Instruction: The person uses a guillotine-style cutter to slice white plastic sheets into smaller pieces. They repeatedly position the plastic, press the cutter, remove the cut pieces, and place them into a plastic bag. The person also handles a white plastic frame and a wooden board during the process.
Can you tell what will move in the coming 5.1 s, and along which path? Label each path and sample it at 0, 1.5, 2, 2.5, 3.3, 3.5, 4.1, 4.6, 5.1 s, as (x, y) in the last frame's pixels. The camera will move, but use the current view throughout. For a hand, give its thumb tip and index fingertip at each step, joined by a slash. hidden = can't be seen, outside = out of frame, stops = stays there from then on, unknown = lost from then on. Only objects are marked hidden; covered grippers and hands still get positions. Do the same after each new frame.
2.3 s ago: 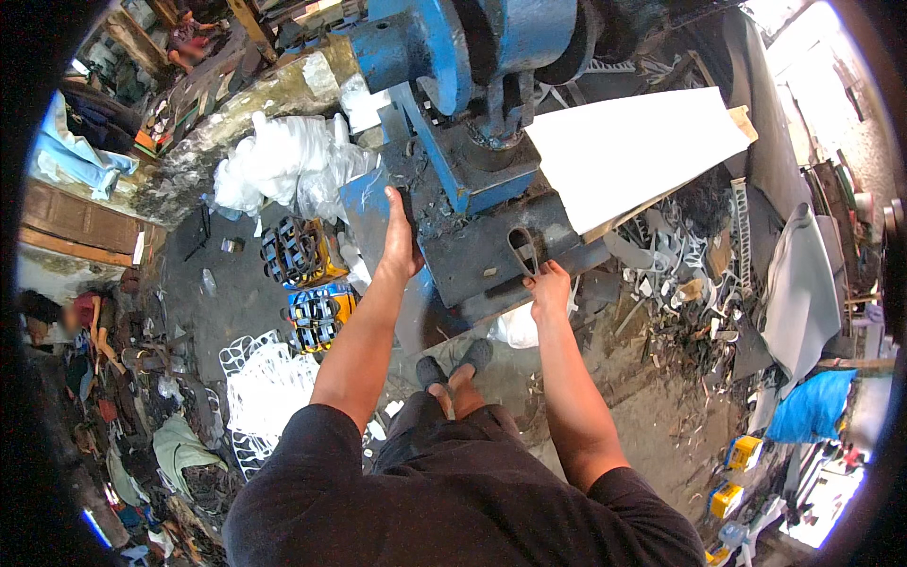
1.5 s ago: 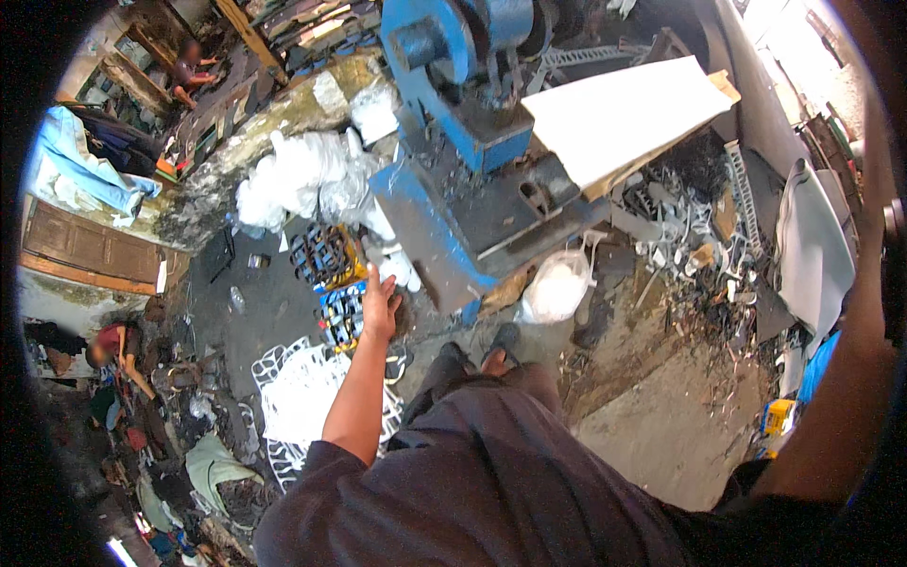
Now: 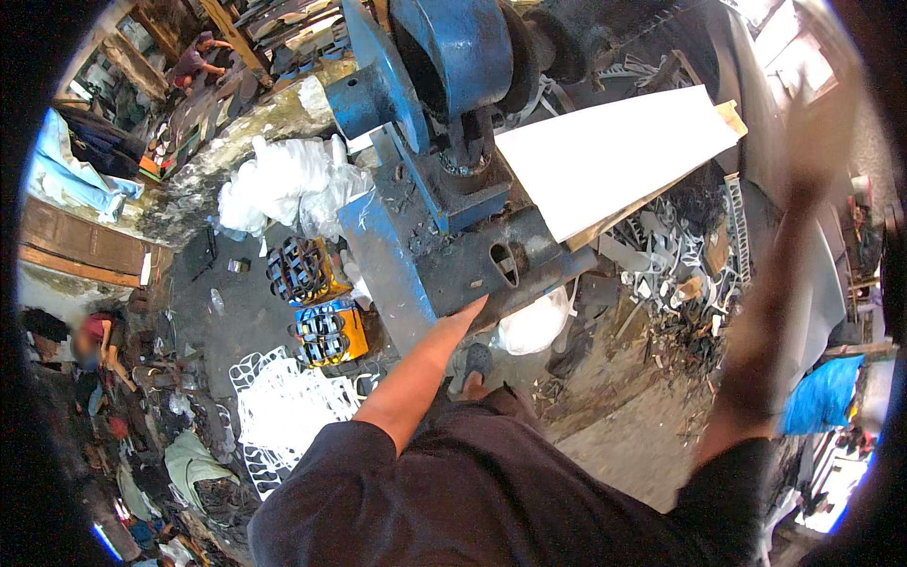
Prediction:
long white foam sheet stack: (602, 159) (586, 201) (588, 196) (589, 207) (578, 202) stops
blue sole-shaped cutting die: hidden (405, 289) (403, 288) (384, 302) (331, 311) (364, 303) (410, 308) (450, 361) (443, 373)
white sole-shaped foam cutout: hidden hidden hidden (387, 311) (366, 299) (358, 295) (412, 306) (442, 372) (542, 349)
black curved press lever: (624, 26) outside stops
left hand: (457, 294)/(475, 276) (387, 280)/(378, 293) (405, 277)/(369, 289) (368, 288)/(369, 294) (328, 295)/(346, 292) (356, 292)/(366, 292) (366, 296)/(332, 272) (457, 388)/(434, 337) (460, 400)/(428, 355)
right hand: (714, 146)/(741, 144) (512, 287)/(511, 284) (503, 294)/(504, 289) (486, 303)/(492, 298) (401, 271)/(409, 272) (363, 246)/(369, 236) (427, 280)/(448, 246) (464, 352)/(469, 335) (563, 350)/(577, 337)

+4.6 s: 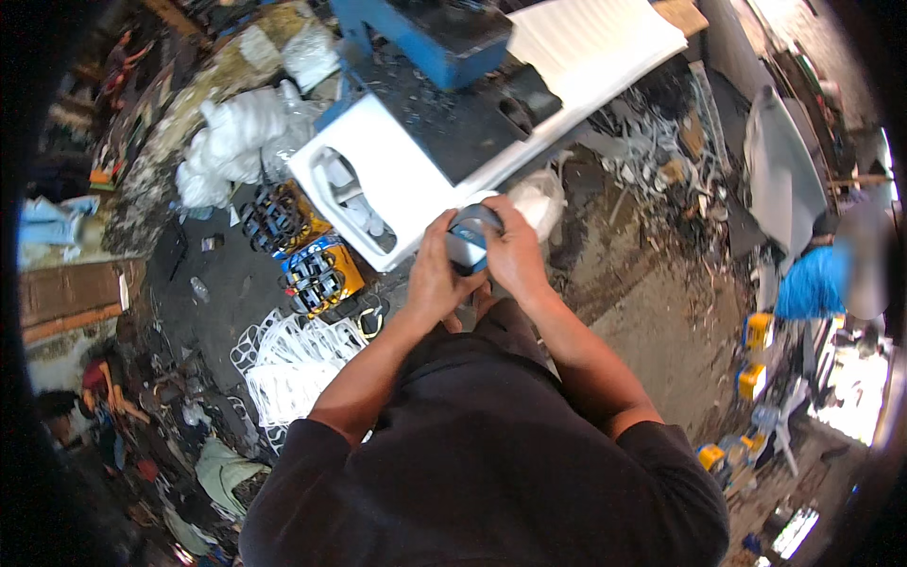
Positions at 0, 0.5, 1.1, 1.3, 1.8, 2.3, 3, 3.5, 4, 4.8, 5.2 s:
blue sole-shaped cutting die: (472, 238) (473, 255) (476, 287) (480, 276) (548, 236) (603, 265) (590, 259) (583, 260) (533, 241) (391, 171) (388, 172)
white sole-shaped foam cutout: (466, 252) (551, 227) (543, 206) hidden hidden hidden hidden hidden hidden hidden hidden
left hand: (485, 270)/(450, 214) (486, 289)/(441, 248) (486, 318)/(447, 288) (490, 306)/(447, 276) (534, 277)/(504, 244) (329, 147)/(322, 126) (398, 181)/(375, 184) (399, 177)/(389, 191) (411, 176)/(400, 177) (393, 192)/(396, 193) (391, 196)/(393, 192)
right hand: (486, 223)/(487, 204) (572, 224)/(582, 210) (549, 201)/(561, 191) (550, 201)/(563, 191) (569, 237)/(540, 237) (633, 265)/(614, 254) (625, 259)/(605, 252) (616, 271)/(594, 263) (556, 282)/(558, 237) (410, 235)/(414, 183) (403, 226)/(404, 180)

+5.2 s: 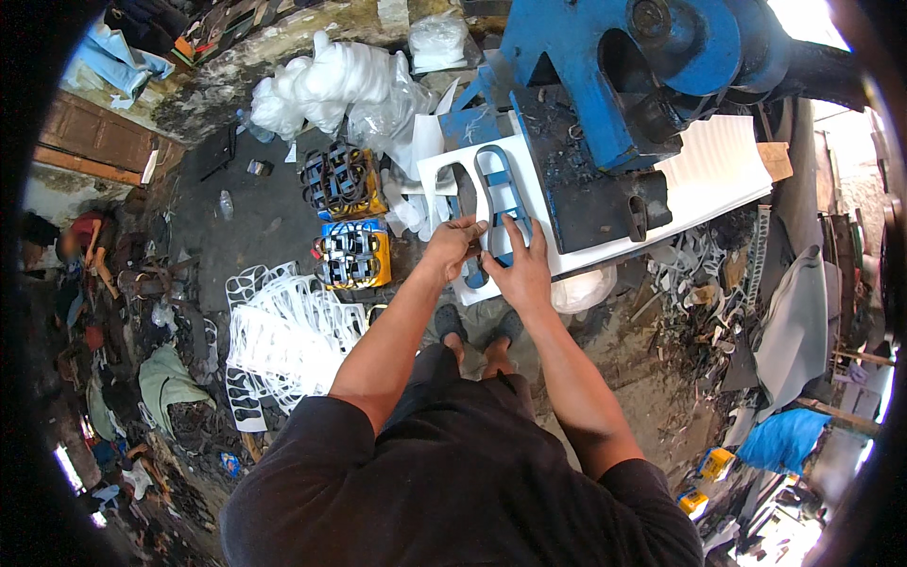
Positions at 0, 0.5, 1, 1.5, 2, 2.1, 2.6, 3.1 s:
blue sole-shaped cutting die: (503, 204) (506, 204) (551, 243) stops
left hand: (486, 224)/(486, 220) (482, 223)/(482, 219) (487, 220)/(482, 213) (513, 198)/(510, 190) (509, 141)/(512, 135) stops
right hand: (487, 258)/(508, 217) (489, 260)/(517, 226) (610, 235)/(596, 236) (621, 245)/(607, 250) (561, 262)/(560, 251) (561, 259)/(561, 247) (549, 270)/(581, 245) (550, 267)/(578, 244)

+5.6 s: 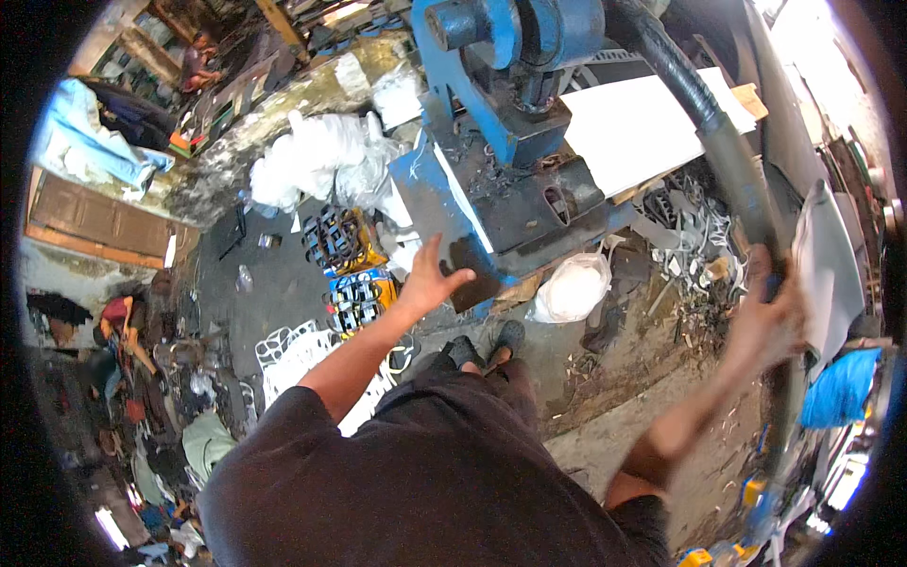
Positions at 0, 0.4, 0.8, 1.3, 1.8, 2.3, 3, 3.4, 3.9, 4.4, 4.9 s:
long white foam sheet stack: (631, 130) (631, 130) (645, 131) (634, 141) (625, 150) (623, 140) (627, 139) (639, 139) (638, 180) stops
blue sole-shaped cutting die: hidden hidden (496, 251) (496, 251) (456, 240) (467, 233) (484, 227) (514, 231) (555, 274) (529, 330) (502, 343)
white sole-shaped foam cutout: hidden hidden hidden hidden (462, 254) (464, 246) (486, 225) (514, 234) (542, 296) (540, 336) (603, 270)
black curved press lever: (730, 156) hidden hidden hidden outside outside outside outside hidden hidden hidden
left hand: (464, 267)/(429, 231) (498, 254)/(486, 237) (484, 262)/(470, 246) (480, 226)/(464, 208) (441, 209)/(449, 227) (460, 206)/(470, 214) (433, 189)/(447, 195) (465, 217)/(434, 203) (551, 321)/(528, 224) (536, 353)/(541, 301) (520, 359)/(505, 321)

